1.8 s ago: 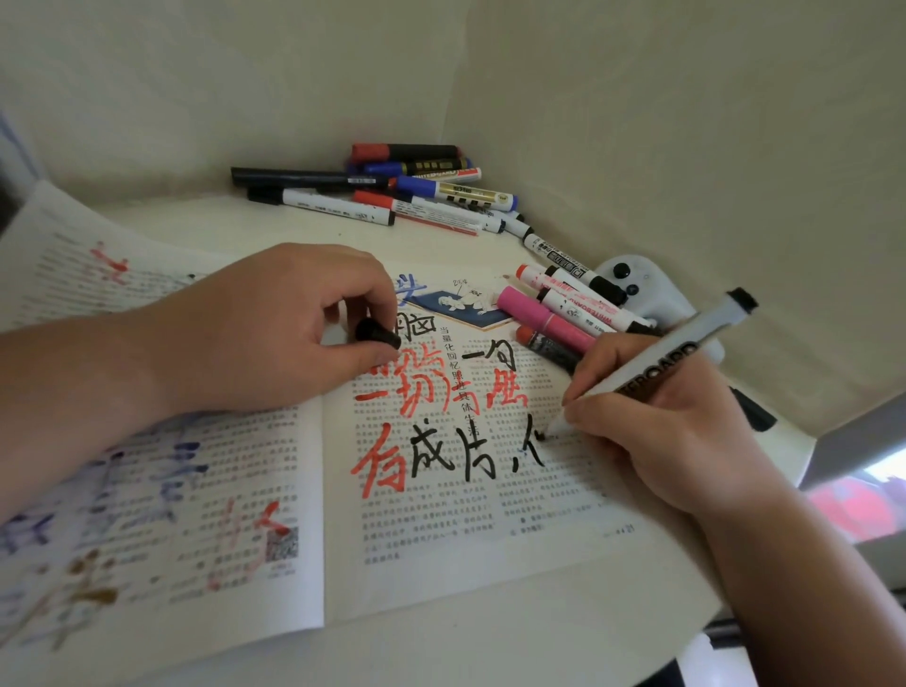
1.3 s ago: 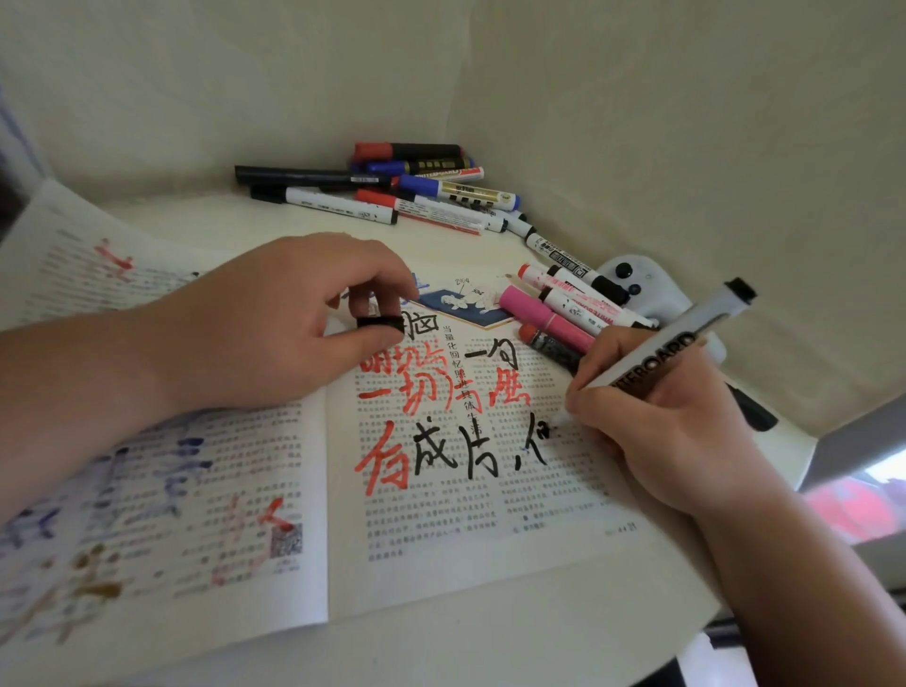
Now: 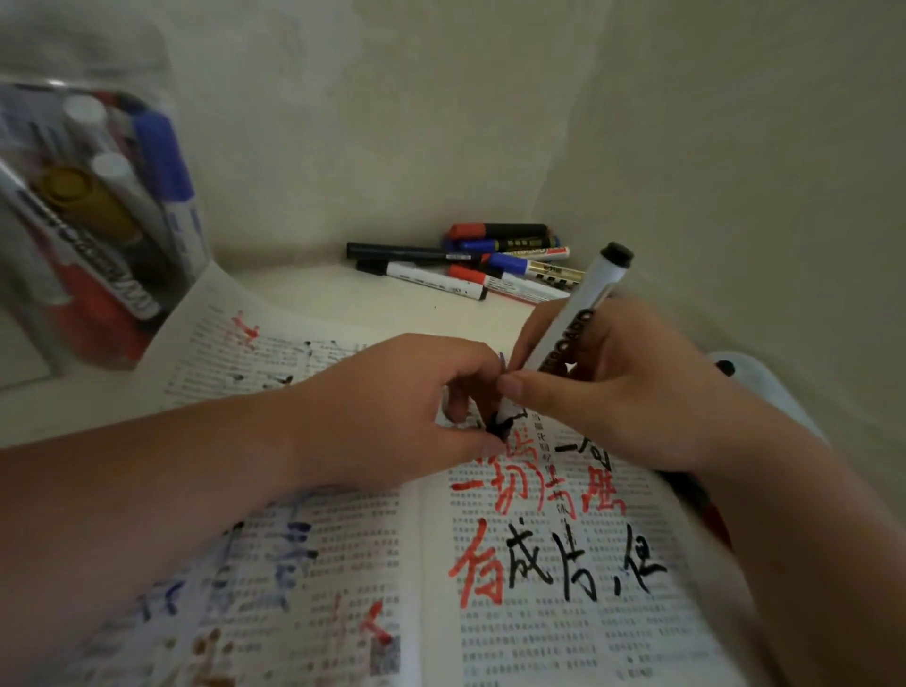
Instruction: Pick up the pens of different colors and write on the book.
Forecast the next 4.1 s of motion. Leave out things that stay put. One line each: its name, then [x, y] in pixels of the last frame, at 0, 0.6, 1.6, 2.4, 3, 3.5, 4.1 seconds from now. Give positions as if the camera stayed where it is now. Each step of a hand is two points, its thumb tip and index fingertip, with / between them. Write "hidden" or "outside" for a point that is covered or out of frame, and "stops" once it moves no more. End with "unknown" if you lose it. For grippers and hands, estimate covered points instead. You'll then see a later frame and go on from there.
white whiteboard marker with black end and bold lettering: [569, 333] [551, 348] hidden hidden hidden hidden hidden
white whiteboard marker with black end and barcode: [425, 279] [425, 279] [425, 279] [425, 279] [406, 280] [537, 328] [580, 367]
left hand: [516, 446]/[512, 408] [529, 451]/[507, 435] [481, 394]/[482, 359] [490, 371]/[480, 383] [494, 370]/[487, 380] [500, 339]/[503, 327] [538, 397]/[588, 359]
right hand: [490, 368]/[505, 385] [488, 396]/[507, 406] unknown

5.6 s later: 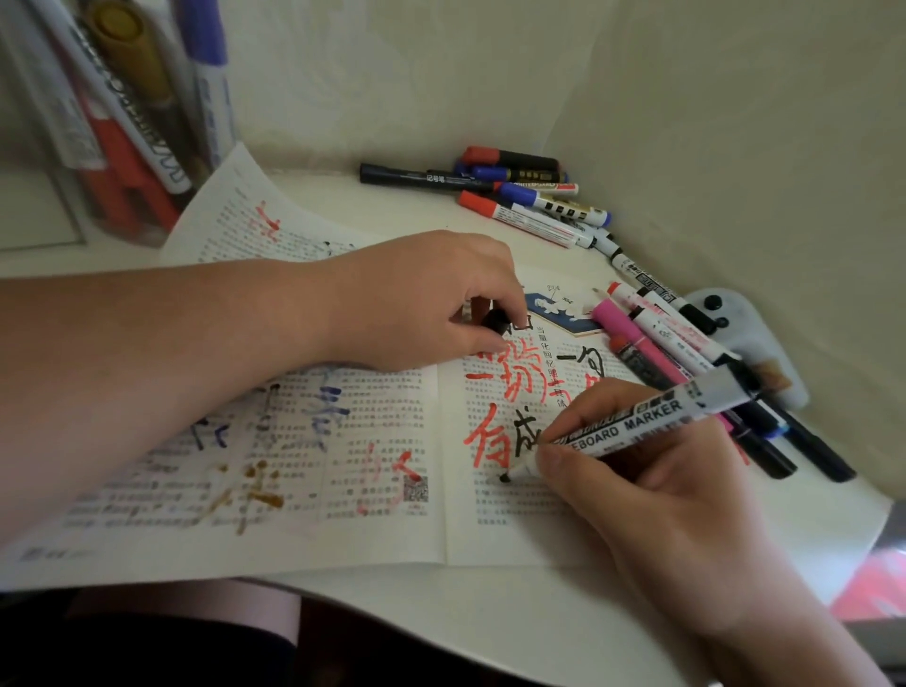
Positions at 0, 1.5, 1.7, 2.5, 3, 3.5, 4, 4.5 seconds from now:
white whiteboard marker with black end and barcode: [633, 422] [641, 444] [599, 406] [630, 226] [554, 248] [555, 250] [558, 247] hidden
left hand: [510, 341]/[529, 322] [504, 341]/[535, 304] [501, 343]/[525, 315] [510, 339]/[540, 260] [520, 341]/[519, 316] [523, 345]/[527, 321] [515, 328]/[526, 318] [502, 290]/[488, 297]
right hand: [541, 457]/[537, 451] [539, 489]/[546, 479] [557, 482]/[571, 480] [551, 250]/[571, 260] [496, 277]/[498, 278] [549, 223]/[597, 172] [564, 223]/[603, 164] unknown

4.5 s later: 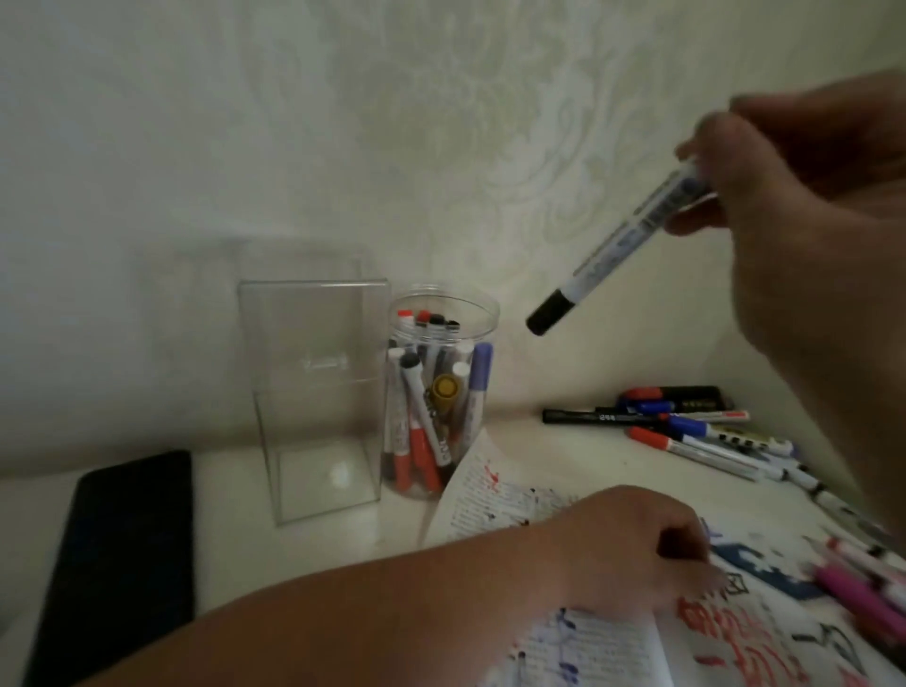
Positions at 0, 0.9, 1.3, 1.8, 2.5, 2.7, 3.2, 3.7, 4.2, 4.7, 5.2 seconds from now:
red and white whiteboard marker: [694, 453] [694, 453] [694, 453] [675, 455] [768, 490] [767, 487] outside outside outside outside outside
red marker cap: [648, 438] [648, 438] [648, 438] [640, 449] [651, 477] [655, 487] [666, 515] [687, 566] [702, 556] [684, 567] [689, 570]
left hand: [720, 566]/[701, 566] [717, 579]/[698, 570] [732, 584]/[707, 587] [710, 534]/[711, 518] [729, 506]/[717, 511] [738, 506]/[734, 506] [707, 538]/[728, 514] [737, 617]/[746, 593] [751, 610]/[756, 576] [728, 621]/[756, 591] [718, 614]/[747, 582]
right hand: [711, 104]/[720, 119] [445, 299]/[458, 353] [677, 399]/[672, 401] [686, 459]/[675, 462] [735, 485]/[730, 492] [750, 474]/[734, 487] [851, 515]/[850, 532] outside outside outside outside

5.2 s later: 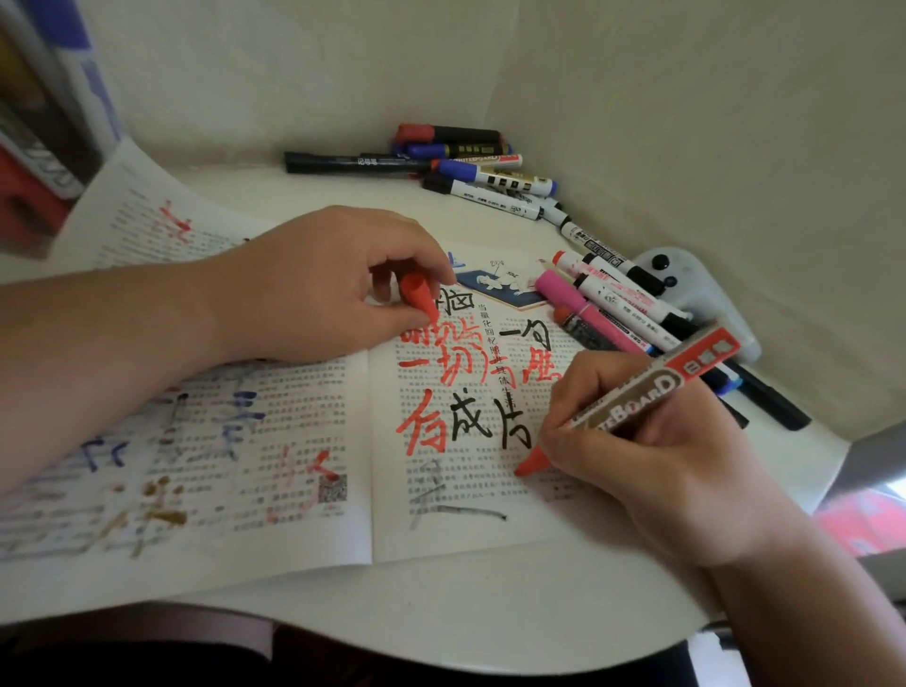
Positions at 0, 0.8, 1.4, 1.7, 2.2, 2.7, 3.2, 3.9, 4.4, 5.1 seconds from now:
red and white whiteboard marker: [633, 399] [653, 143] [608, 162] [531, 179] [469, 200] [463, 202] [563, 98] [640, 246] hidden hidden
blue and white whiteboard marker: [498, 178] [498, 178] [498, 178] [498, 178] [498, 178] [498, 178] [498, 178] [498, 178] [498, 178] [481, 174]
red marker cap: [418, 295] [420, 200] [436, 218] [459, 255] [437, 282] hidden hidden hidden hidden hidden
left hand: [428, 323]/[454, 285] [425, 230]/[394, 185] [433, 247]/[425, 197] [472, 284]/[464, 220] [436, 301]/[459, 257] [454, 286]/[454, 276] [454, 296]/[452, 273] [463, 311]/[464, 268] [559, 634]/[550, 431] [441, 255]/[420, 263]
right hand: [544, 442]/[550, 442] [579, 156]/[561, 159] [537, 185]/[553, 184] [471, 210]/[492, 201] [443, 215]/[466, 72] [449, 204]/[470, 95] [556, 122]/[562, 58] [624, 247]/[626, 247] [609, 259]/[618, 277] [536, 174]/[515, 175]

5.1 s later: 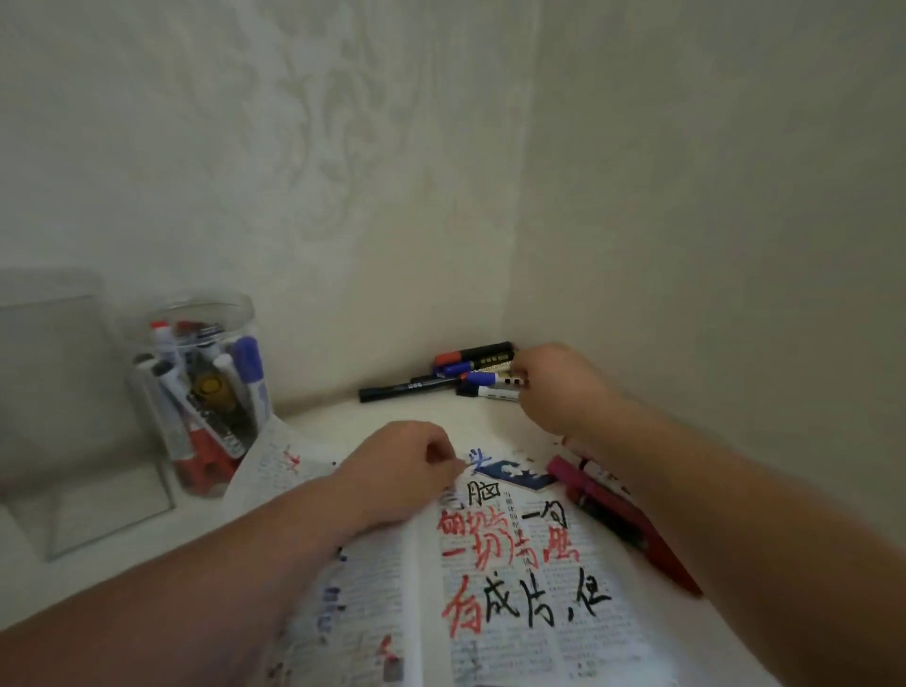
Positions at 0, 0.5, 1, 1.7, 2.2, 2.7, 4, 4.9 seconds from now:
blue and white whiteboard marker: [498, 378] [482, 368] [479, 429] [556, 444] [535, 589] [541, 591] [534, 605] [561, 584]
blue marker cap: [481, 378] [481, 374] [475, 402] [461, 468] [468, 473] [473, 478] stops
left hand: [467, 458]/[454, 464] [451, 434]/[448, 427] [486, 443]/[500, 440] [507, 482]/[512, 421] [472, 475]/[499, 467] [489, 492]/[508, 455] [485, 497]/[501, 483] [494, 475]/[509, 446]
right hand: [533, 383]/[518, 385] [510, 366]/[507, 363] [486, 440]/[489, 440] [571, 412]/[589, 437] [556, 604]/[553, 592] [562, 604]/[560, 594] [548, 654]/[549, 638] [576, 615]/[574, 615]

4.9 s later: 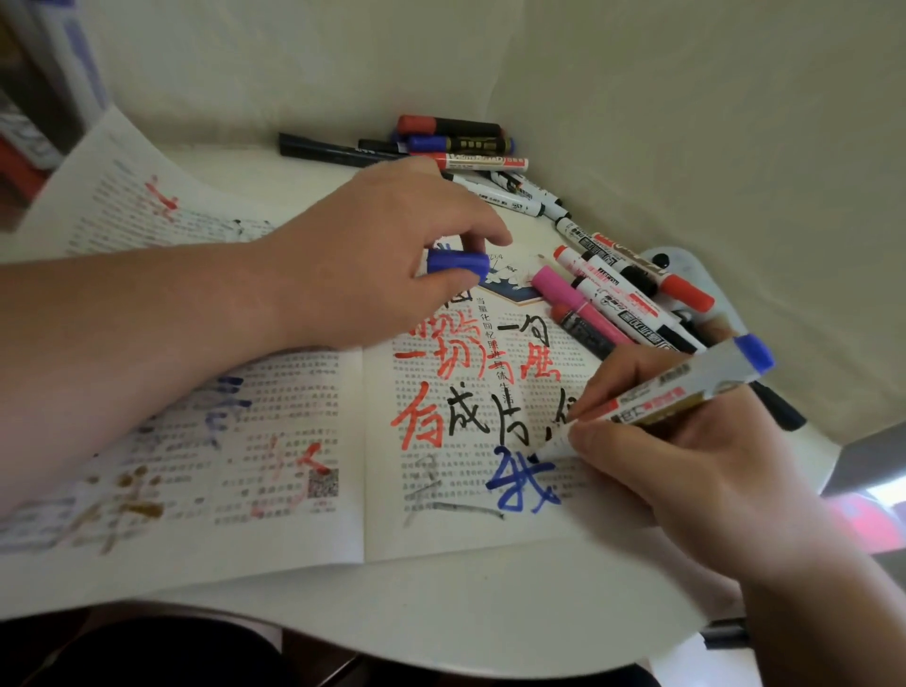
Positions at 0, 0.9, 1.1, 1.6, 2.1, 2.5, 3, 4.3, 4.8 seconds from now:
blue and white whiteboard marker: [655, 399] [642, 80] [561, 114] [513, 169] [636, 80] [643, 242] [637, 247] hidden hidden
blue marker cap: [457, 263] [482, 116] [489, 187] [479, 246] [682, 184] [697, 307] [693, 287] hidden hidden
left hand: [480, 268]/[507, 232] [480, 215]/[475, 160] [490, 258]/[505, 184] [484, 274]/[491, 217] [489, 263]/[488, 224] [478, 265]/[479, 256] [476, 265]/[479, 261] unknown
right hand: [575, 439]/[577, 440] [573, 163]/[579, 163] [500, 182]/[508, 195] [462, 220]/[477, 236] [569, 143]/[593, 168] [626, 274]/[644, 265] [569, 183]/[576, 175] unknown

